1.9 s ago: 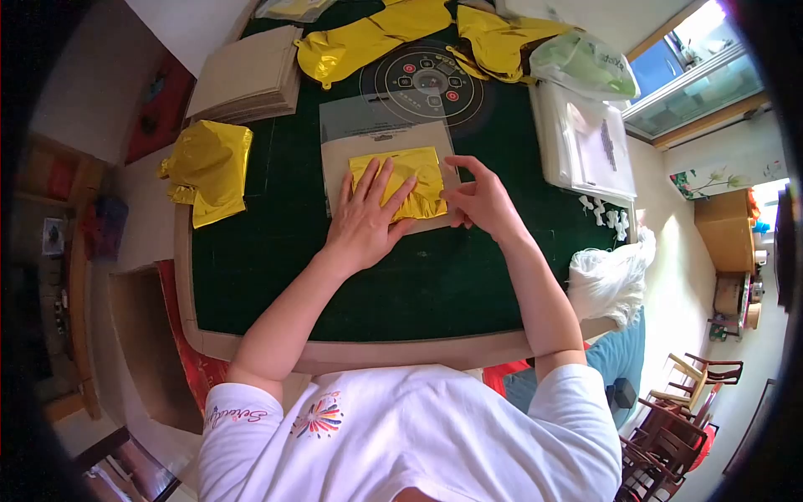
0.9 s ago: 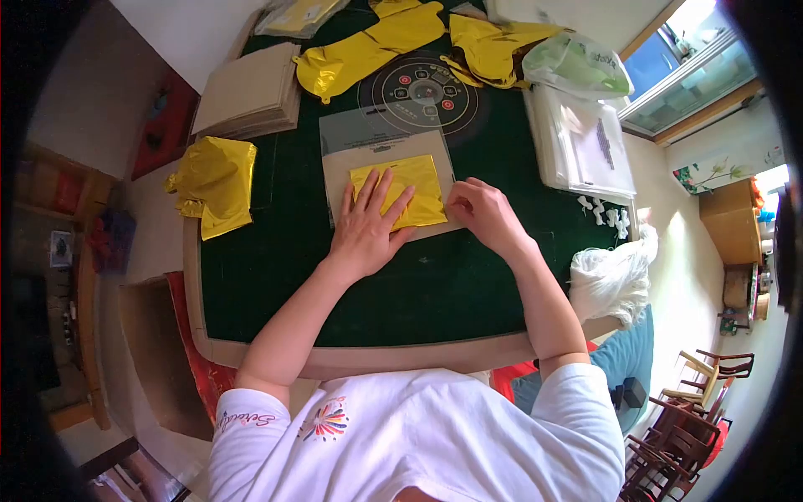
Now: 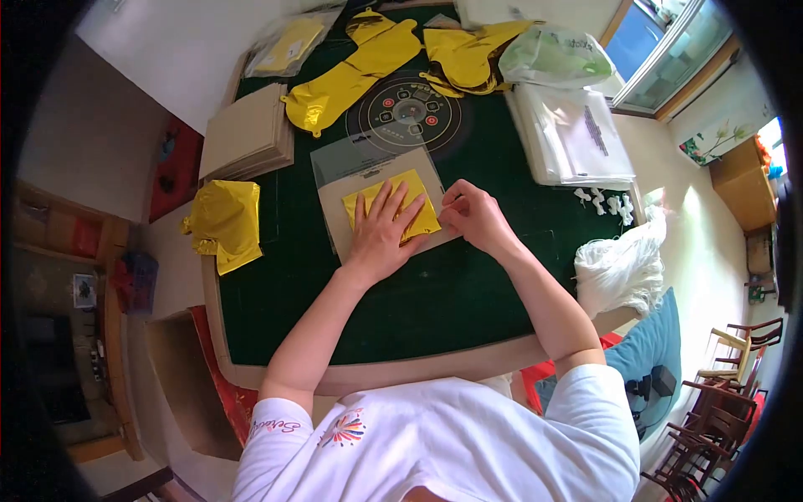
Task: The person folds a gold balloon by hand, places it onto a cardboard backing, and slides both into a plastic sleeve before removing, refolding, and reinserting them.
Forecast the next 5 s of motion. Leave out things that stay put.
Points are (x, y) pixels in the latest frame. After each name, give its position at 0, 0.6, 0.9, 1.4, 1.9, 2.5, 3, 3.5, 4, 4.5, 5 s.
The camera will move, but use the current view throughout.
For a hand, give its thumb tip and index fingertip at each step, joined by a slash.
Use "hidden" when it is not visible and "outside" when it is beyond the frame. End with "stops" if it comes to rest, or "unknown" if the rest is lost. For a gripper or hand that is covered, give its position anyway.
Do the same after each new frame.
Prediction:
right hand: (445, 214)/(449, 206) (439, 210)/(443, 201) (442, 212)/(443, 199) (440, 205)/(441, 191) (438, 205)/(440, 187) (433, 211)/(437, 189) (441, 207)/(445, 183) (437, 208)/(441, 189) (432, 210)/(435, 187) (433, 216)/(436, 186) (433, 209)/(439, 178)

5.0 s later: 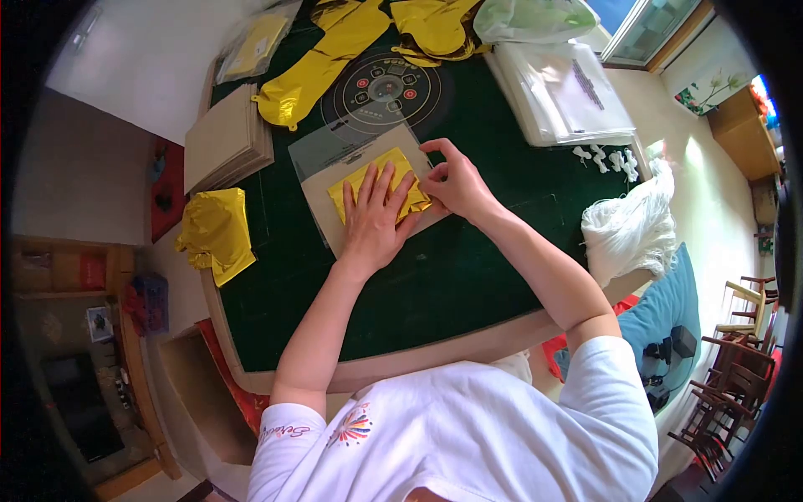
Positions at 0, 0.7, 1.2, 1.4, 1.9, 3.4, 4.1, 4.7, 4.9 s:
right hand: (422, 186)/(424, 153) (426, 193)/(427, 163) (436, 188)/(432, 168) (441, 199)/(426, 186) (454, 199)/(445, 178) (433, 181)/(435, 169) (434, 192)/(437, 189) (428, 194)/(431, 196) (429, 194)/(434, 196)

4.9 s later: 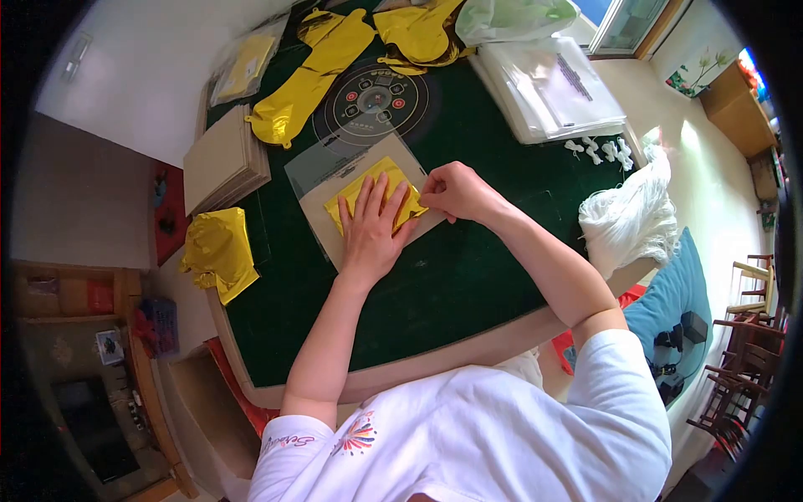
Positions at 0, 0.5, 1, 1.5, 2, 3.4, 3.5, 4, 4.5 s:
folded gold foil balloon: (375, 202) (375, 202) (375, 202) (376, 202) (373, 202) (370, 203) (370, 205) (364, 205) (357, 207)
right hand: (423, 201)/(428, 202) (420, 199)/(427, 192) (421, 199)/(428, 195) (418, 195)/(419, 174) (417, 197)/(417, 179) (453, 237)/(419, 220) (453, 238)/(418, 220) (433, 228)/(411, 216) (416, 240)/(398, 225)

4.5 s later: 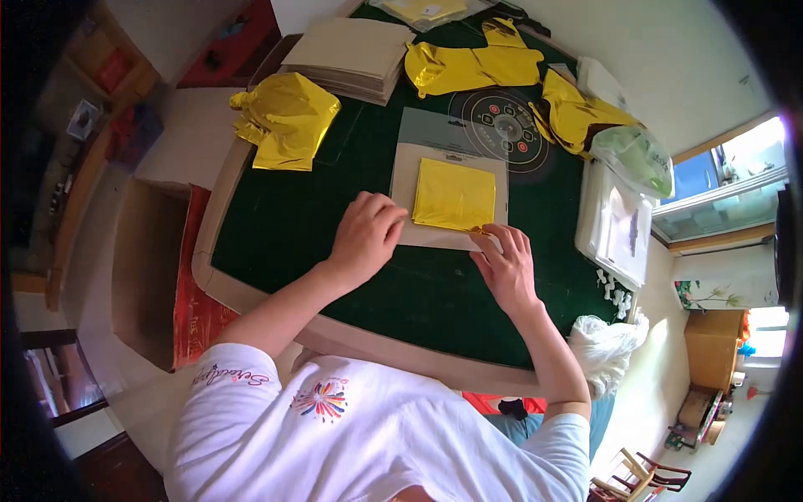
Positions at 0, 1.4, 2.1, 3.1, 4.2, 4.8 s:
folded gold foil balloon: (454, 195) (456, 190) (462, 171) (465, 181) (450, 176) (455, 185)
brown cardboard backing: (449, 197) (449, 197) (453, 172) (453, 184) (433, 182) (438, 190)
clear plastic sleeve: (450, 178) (450, 178) (451, 156) (450, 172) (431, 170) (437, 177)
left hand: (398, 224)/(399, 212) (388, 193)/(383, 192) (398, 179)/(398, 174) (431, 216)/(441, 209) (461, 203)/(476, 202) (485, 219)/(489, 215)
right hand: (476, 254)/(475, 234) (454, 242)/(454, 234) (448, 224)/(449, 218) (446, 233)/(441, 218) (487, 233)/(482, 218) (486, 244)/(485, 230)

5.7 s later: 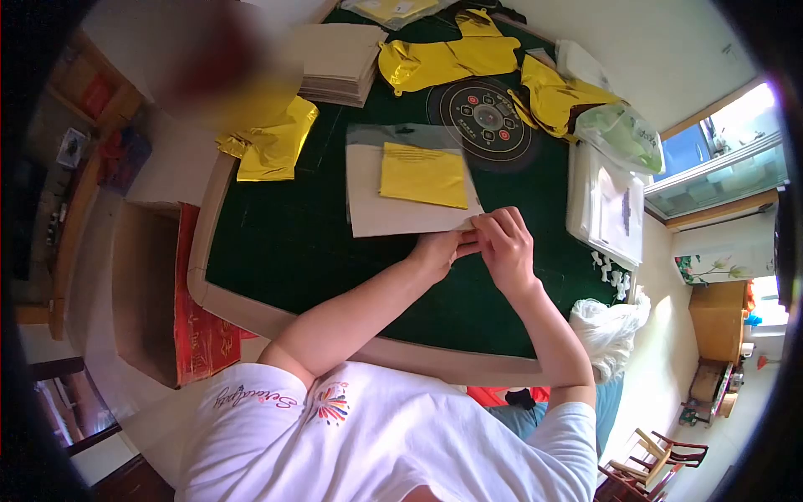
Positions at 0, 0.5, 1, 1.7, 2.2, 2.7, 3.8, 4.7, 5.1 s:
folded gold foil balloon: (423, 174) (426, 171) (427, 181) (430, 180) (428, 176) (440, 171) (441, 168) (444, 162) (429, 157)
brown cardboard backing: (409, 190) (415, 187) (413, 194) (416, 188) (413, 184) (426, 178) (428, 172) (429, 166) (413, 159)
clear plastic sleeve: (408, 178) (415, 175) (417, 180) (420, 174) (416, 171) (428, 168) (431, 163) (433, 159) (415, 154)
left hand: (473, 216)/(481, 216) (468, 230)/(478, 232) (353, 209)/(338, 181) (373, 233)/(376, 196) (345, 196)/(343, 181) (362, 184)/(364, 178) (388, 182)/(397, 182) (407, 193)/(418, 198) (405, 181)/(412, 184)
right hand: (480, 234)/(477, 221) (479, 237)/(477, 221) (449, 207)/(448, 195) (437, 139)/(425, 132) (403, 239)/(398, 218) (412, 228)/(407, 217) (413, 214)/(409, 200) (413, 208)/(408, 190) (445, 218)/(441, 203)

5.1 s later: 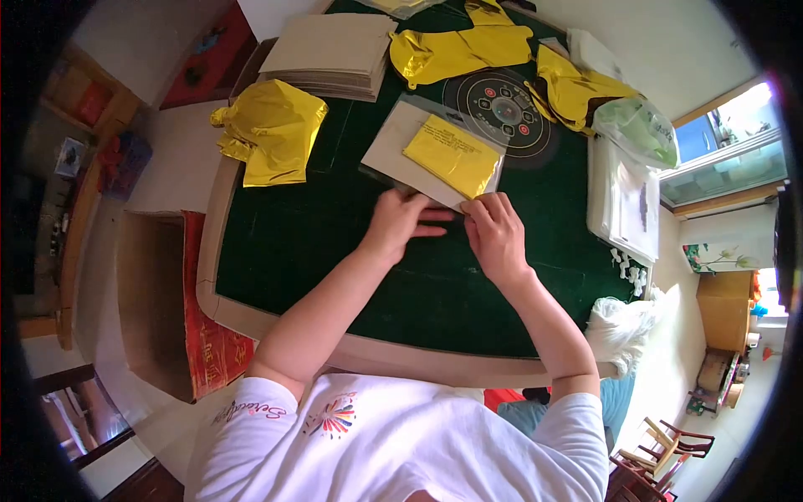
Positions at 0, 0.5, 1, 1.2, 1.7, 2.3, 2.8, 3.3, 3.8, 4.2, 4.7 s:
folded gold foil balloon: (452, 156) (446, 156) (452, 152) (452, 152) (453, 148) (455, 152) (463, 156) (465, 151) (472, 171) stops
brown cardboard backing: (434, 158) (432, 160) (438, 161) (440, 160) (441, 158) (443, 161) (452, 166) (455, 153) (459, 174) stops
clear plastic sleeve: (437, 153) (432, 158) (438, 158) (440, 157) (441, 155) (444, 157) (452, 163) (454, 162) (457, 182) stops
left hand: (427, 182)/(433, 184) (467, 204)/(476, 207) (453, 240)/(451, 233) (450, 212)/(450, 204) (463, 210)/(458, 205) (463, 213)/(456, 209) (450, 220)/(449, 214) (441, 202)/(441, 201) (449, 263)/(459, 243) (432, 216)/(437, 179) (429, 224)/(427, 186)
right hand: (470, 221)/(466, 206) (498, 226)/(495, 218) (501, 232)/(495, 219) (474, 248)/(467, 226) (471, 248)/(467, 222) (478, 250)/(470, 224) (486, 249)/(480, 224) (472, 253)/(464, 224) (503, 214)/(502, 201) (473, 247)/(465, 229) (473, 252)/(464, 224)

